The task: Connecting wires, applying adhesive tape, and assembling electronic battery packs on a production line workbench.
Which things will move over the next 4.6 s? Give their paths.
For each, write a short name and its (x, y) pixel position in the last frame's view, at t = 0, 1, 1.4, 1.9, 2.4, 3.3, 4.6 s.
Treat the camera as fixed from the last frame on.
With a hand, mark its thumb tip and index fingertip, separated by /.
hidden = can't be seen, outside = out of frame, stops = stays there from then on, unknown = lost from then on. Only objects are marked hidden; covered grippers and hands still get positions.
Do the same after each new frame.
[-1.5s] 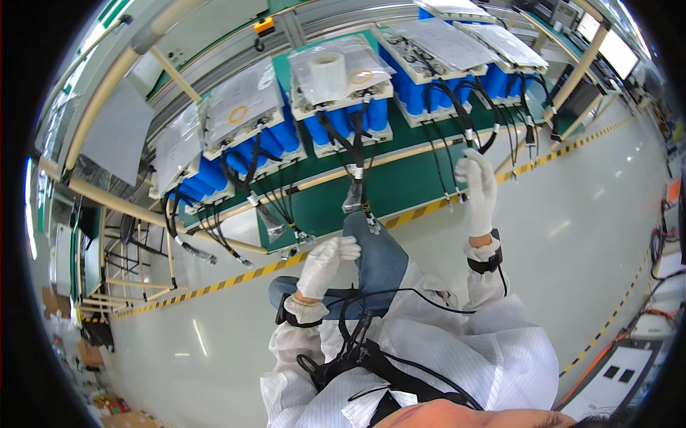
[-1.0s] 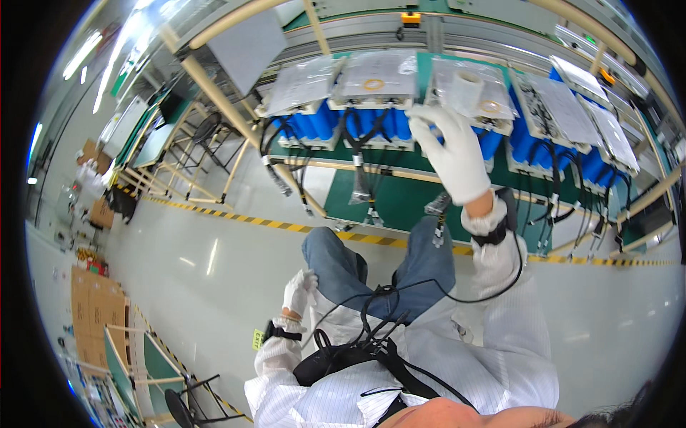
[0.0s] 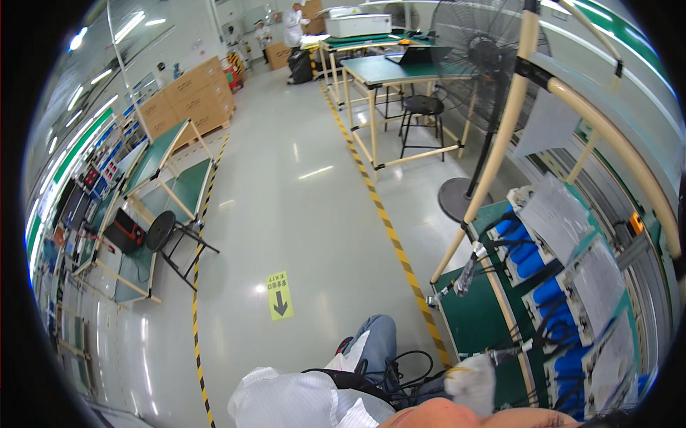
yellow rubber band: hidden (369, 400) outside outside outside outside hidden
yellow rubber band: hidden (369, 400) outside outside outside hidden hidden
left hand: (354, 351)/(353, 354) (335, 415)/(338, 417) outside outside outside outside outside
right hand: (475, 369)/(469, 369) (377, 390)/(369, 396) outside outside unknown

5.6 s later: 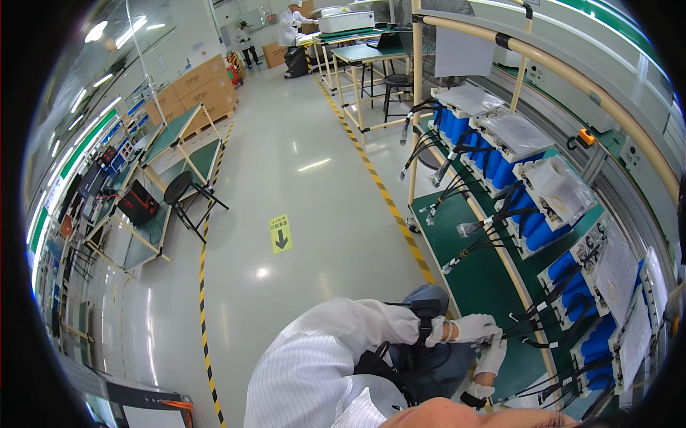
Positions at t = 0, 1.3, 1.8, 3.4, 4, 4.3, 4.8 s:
left hand: (495, 330)/(493, 329) (498, 311)/(498, 321) (495, 318)/(508, 320) (491, 317)/(499, 321) (473, 328)/(478, 322) (493, 327)/(498, 331) (492, 322)/(492, 327)
right hand: (499, 330)/(493, 330) (499, 327)/(499, 327) (500, 330)/(502, 319) (494, 329)/(492, 333) (497, 336)/(500, 325) (500, 334)/(504, 321) (483, 334)/(477, 333)

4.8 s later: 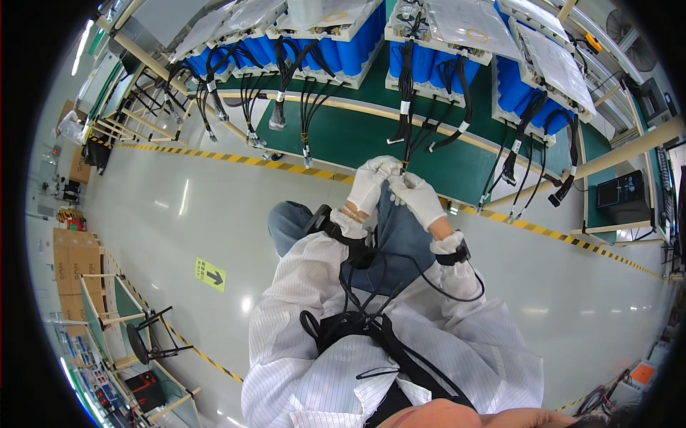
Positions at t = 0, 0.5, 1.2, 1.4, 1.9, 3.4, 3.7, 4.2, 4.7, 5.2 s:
bundle of thin black wires: (514, 182) (514, 182) (514, 182) (514, 182) (514, 182) (506, 199) (496, 164) (483, 176) (497, 177) (517, 165)
left hand: (390, 164)/(395, 167) (377, 180)/(390, 168) (388, 147)/(404, 151) (405, 186)/(408, 189) (402, 186)/(406, 183) (480, 239)/(478, 244) (471, 183)/(471, 183) (487, 180)/(483, 193) (497, 228)/(500, 218) (483, 187)/(476, 192)
right hand: (392, 181)/(390, 184) (395, 179)/(386, 172) (419, 157)/(419, 153) (411, 165)/(401, 169) (424, 179)/(425, 190) (515, 240)/(516, 222) (506, 200)/(508, 188) (506, 194)/(489, 203) (495, 194)/(489, 198) (510, 193)/(509, 197)

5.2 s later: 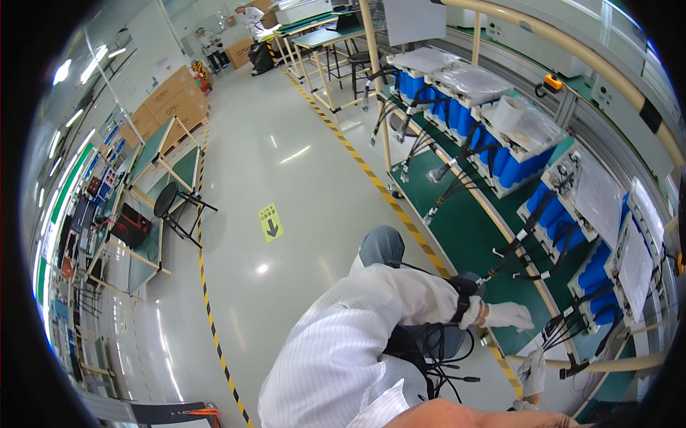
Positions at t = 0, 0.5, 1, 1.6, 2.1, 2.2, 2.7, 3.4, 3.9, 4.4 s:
left hand: (525, 331)/(517, 332) (533, 345)/(541, 347) (513, 352)/(513, 356) (529, 344)/(526, 348) (539, 335)/(541, 338) (539, 339)/(542, 341) (536, 341)/(539, 342) (510, 328)/(510, 332) (531, 347)/(533, 346) (526, 332)/(531, 333)
right hand: (538, 352)/(534, 356) (533, 350)/(533, 339) (536, 355)/(539, 349) (530, 361)/(535, 349) (543, 362)/(549, 351) (547, 371)/(553, 362) (528, 343)/(532, 336) (531, 346)/(535, 339) (522, 347)/(521, 343) (527, 338)/(526, 333)

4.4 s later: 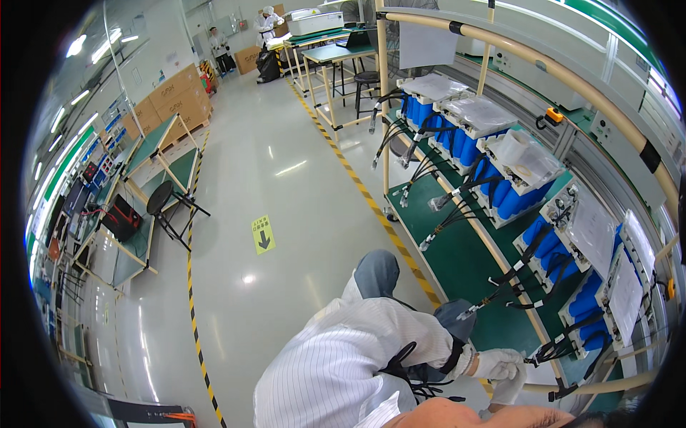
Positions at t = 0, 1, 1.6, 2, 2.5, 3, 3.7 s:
bundle of thin black wires: (549, 355) (552, 355) (546, 342) (540, 360) (546, 354) (559, 337) (559, 337)
left hand: (516, 356)/(521, 358) (501, 352)/(502, 356) (515, 339)/(514, 352) (507, 367)/(500, 377) (506, 370)/(499, 379) (530, 347)/(522, 339) (445, 255)/(437, 268)
right hand: (517, 363)/(515, 358) (520, 365)/(528, 357) (519, 356)/(524, 351) (528, 368)/(527, 365) (534, 362)/(533, 361) (570, 292)/(564, 280) (511, 141)/(520, 137)

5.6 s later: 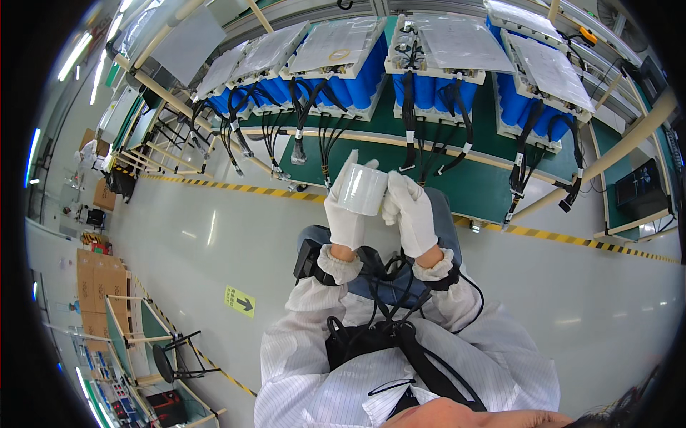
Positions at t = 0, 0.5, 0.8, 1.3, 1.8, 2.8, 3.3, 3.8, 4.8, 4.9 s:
roll of clear tape film: (362, 189) (371, 194) (382, 184) (385, 184) (391, 195) (387, 192) (378, 182) (395, 172) hidden hidden
left hand: (358, 180)/(353, 156) (375, 181)/(378, 164) (394, 182)/(391, 165) (392, 185)/(393, 167) (389, 188)/(393, 172) (379, 184)/(385, 165) (382, 184)/(377, 165) (395, 170)/(397, 161) (462, 182)/(448, 164) (474, 177)/(457, 156)
right hand: (396, 177)/(394, 199) (423, 180)/(417, 176) (428, 170)/(433, 186) (427, 167)/(422, 161) (434, 177)/(432, 175) (433, 164)/(428, 171) (430, 179)/(434, 169) (420, 172)/(417, 171) (421, 173)/(418, 176) (426, 180)/(423, 183)

